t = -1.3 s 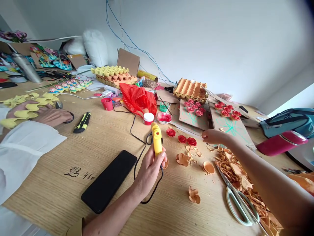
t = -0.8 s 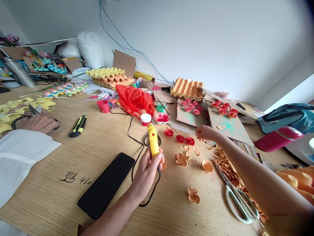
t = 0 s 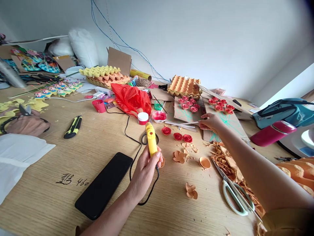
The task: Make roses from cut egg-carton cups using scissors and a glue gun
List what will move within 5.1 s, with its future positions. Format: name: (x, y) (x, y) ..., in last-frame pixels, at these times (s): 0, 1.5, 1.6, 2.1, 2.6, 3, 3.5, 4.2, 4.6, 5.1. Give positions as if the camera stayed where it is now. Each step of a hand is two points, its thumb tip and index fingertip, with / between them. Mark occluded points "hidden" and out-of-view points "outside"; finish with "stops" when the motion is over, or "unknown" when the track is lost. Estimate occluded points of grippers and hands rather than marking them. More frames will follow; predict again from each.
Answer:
yellow hot glue gun: (151, 138) (176, 155) (176, 155) (182, 161) (184, 156) (186, 159) (187, 160) (184, 156) (182, 153) (181, 151)
long translucent glue stick: (190, 123) (231, 197) (229, 197) (240, 203) outside outside outside outside outside (257, 206)
left hand: (159, 151)/(161, 154) (186, 178)/(175, 177) (187, 179)/(176, 177) (190, 185)/(181, 184) (182, 174)/(178, 182) (180, 174)/(183, 182) (182, 176)/(184, 181) (178, 173)/(180, 178) (177, 172)/(178, 178) (179, 177)/(177, 174)
right hand: (196, 118)/(197, 118) (249, 206)/(252, 205) (249, 206)/(251, 207) (238, 208)/(232, 207) (205, 214)/(189, 216) (218, 205)/(205, 208) (276, 233)/(267, 231) unknown

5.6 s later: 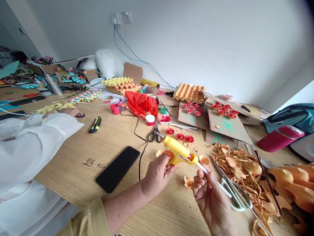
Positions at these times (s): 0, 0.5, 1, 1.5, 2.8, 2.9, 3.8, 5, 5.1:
yellow hot glue gun: (178, 150) (177, 146) (181, 148) (188, 154) (225, 164) (224, 164) (229, 170) stops
long translucent glue stick: (219, 185) (230, 192) (235, 195) (243, 201) (277, 193) (276, 192) (278, 199) (282, 201) (283, 202)
orange egg-carton flower cup: (160, 153) (160, 153) (160, 153) (160, 153) (163, 155) (163, 155) (180, 173) (172, 163) (172, 162)
left hand: (177, 165)/(175, 163) (180, 167)/(176, 166) (185, 170)/(179, 171) (195, 188)/(188, 175) (165, 161)/(166, 150) (165, 161)/(166, 151) (186, 185)/(188, 170) (173, 170)/(176, 160) (172, 169)/(174, 158)
right hand: (208, 173)/(204, 168) (210, 177)/(206, 166) (211, 178)/(208, 165) (191, 173)/(182, 166) (232, 172)/(213, 167) (232, 172)/(213, 167) (236, 177)/(219, 171) (233, 180)/(217, 174) (234, 180)/(217, 173)

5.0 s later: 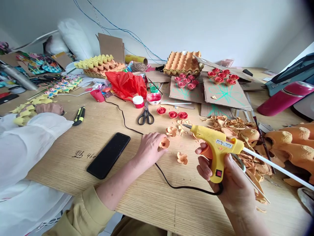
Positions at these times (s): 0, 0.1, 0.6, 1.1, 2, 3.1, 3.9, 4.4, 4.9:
yellow hot glue gun: (217, 144) (218, 144) (220, 144) (209, 145) (210, 149) (197, 156) (202, 152) (200, 150) (206, 164)
long translucent glue stick: (280, 168) (280, 169) (280, 171) (257, 170) (253, 178) (237, 190) (251, 187) (251, 181) (251, 204)
orange four-petal egg-carton piece: (182, 158) (182, 158) (184, 158) (183, 155) (184, 155) (179, 160) (184, 165) stops
left hand: (166, 149)/(167, 140) (165, 148)/(165, 138) (181, 161)/(182, 160) (179, 157)/(182, 161) (184, 163)/(184, 153) (179, 158)/(178, 156) (184, 166)/(182, 161) (183, 169)/(183, 163) (185, 171)/(182, 166)
right hand: (225, 152)/(207, 148) (226, 152)/(207, 148) (226, 151)/(208, 148) (194, 154)/(193, 153) (191, 158)/(192, 155) (180, 163)/(185, 157) (187, 156)/(188, 158) (188, 155)/(188, 156) (193, 170)/(192, 165)

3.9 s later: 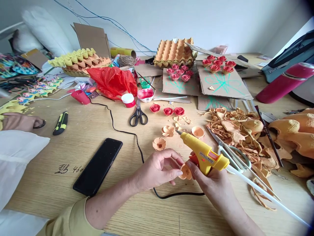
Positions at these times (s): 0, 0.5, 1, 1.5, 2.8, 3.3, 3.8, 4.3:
yellow hot glue gun: (204, 154) (202, 151) (209, 167) (202, 167) (199, 164) (199, 166) stops
long translucent glue stick: (268, 196) (266, 188) (268, 215) (253, 206) (245, 200) (242, 202) stops
left hand: (186, 173)/(183, 166) (184, 175)/(184, 169) (186, 176)/(183, 171) (182, 175)/(182, 172) (183, 174)/(188, 169) (183, 173)/(183, 170) (181, 171)/(186, 170) (180, 170)/(186, 172)
right hand: (187, 160)/(189, 162) (188, 160)/(189, 158) (195, 175)/(194, 168) (190, 174)/(189, 170) (187, 171)/(186, 165) stops

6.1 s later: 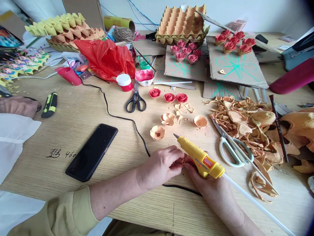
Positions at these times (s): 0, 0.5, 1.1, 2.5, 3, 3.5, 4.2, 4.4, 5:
yellow hot glue gun: (200, 159) (217, 167) (210, 172) (218, 166) (248, 166) (231, 158) (214, 150) (212, 149) (206, 150)
long translucent glue stick: (257, 204) (274, 200) (258, 195) (271, 187) (280, 192) (273, 193) (265, 195) (261, 196) (267, 198)
orange four-petal egg-carton piece: (184, 160) (174, 148) (173, 147) (174, 147) (175, 151) (175, 152) (175, 153) (177, 153) (181, 157)
left hand: (181, 165)/(184, 165) (173, 153)/(174, 153) (171, 150)/(173, 148) (172, 152)/(173, 150) (172, 156)/(173, 155) (171, 157)/(173, 157) (172, 157)/(173, 158) (173, 156)/(174, 159) (178, 161)/(179, 164)
right hand: (186, 162)/(187, 161) (199, 175)/(195, 169) (199, 182)/(196, 164) (211, 176)/(200, 184) (256, 179)/(228, 182) unknown

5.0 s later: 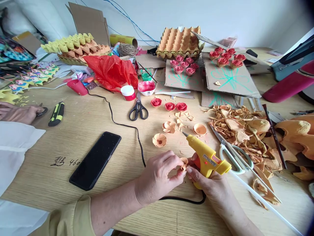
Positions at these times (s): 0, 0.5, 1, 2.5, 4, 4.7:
yellow hot glue gun: (207, 157) (207, 157) hidden (271, 155) (205, 155) (247, 153)
long translucent glue stick: (266, 204) (268, 204) hidden (312, 194) (276, 203) (294, 200)

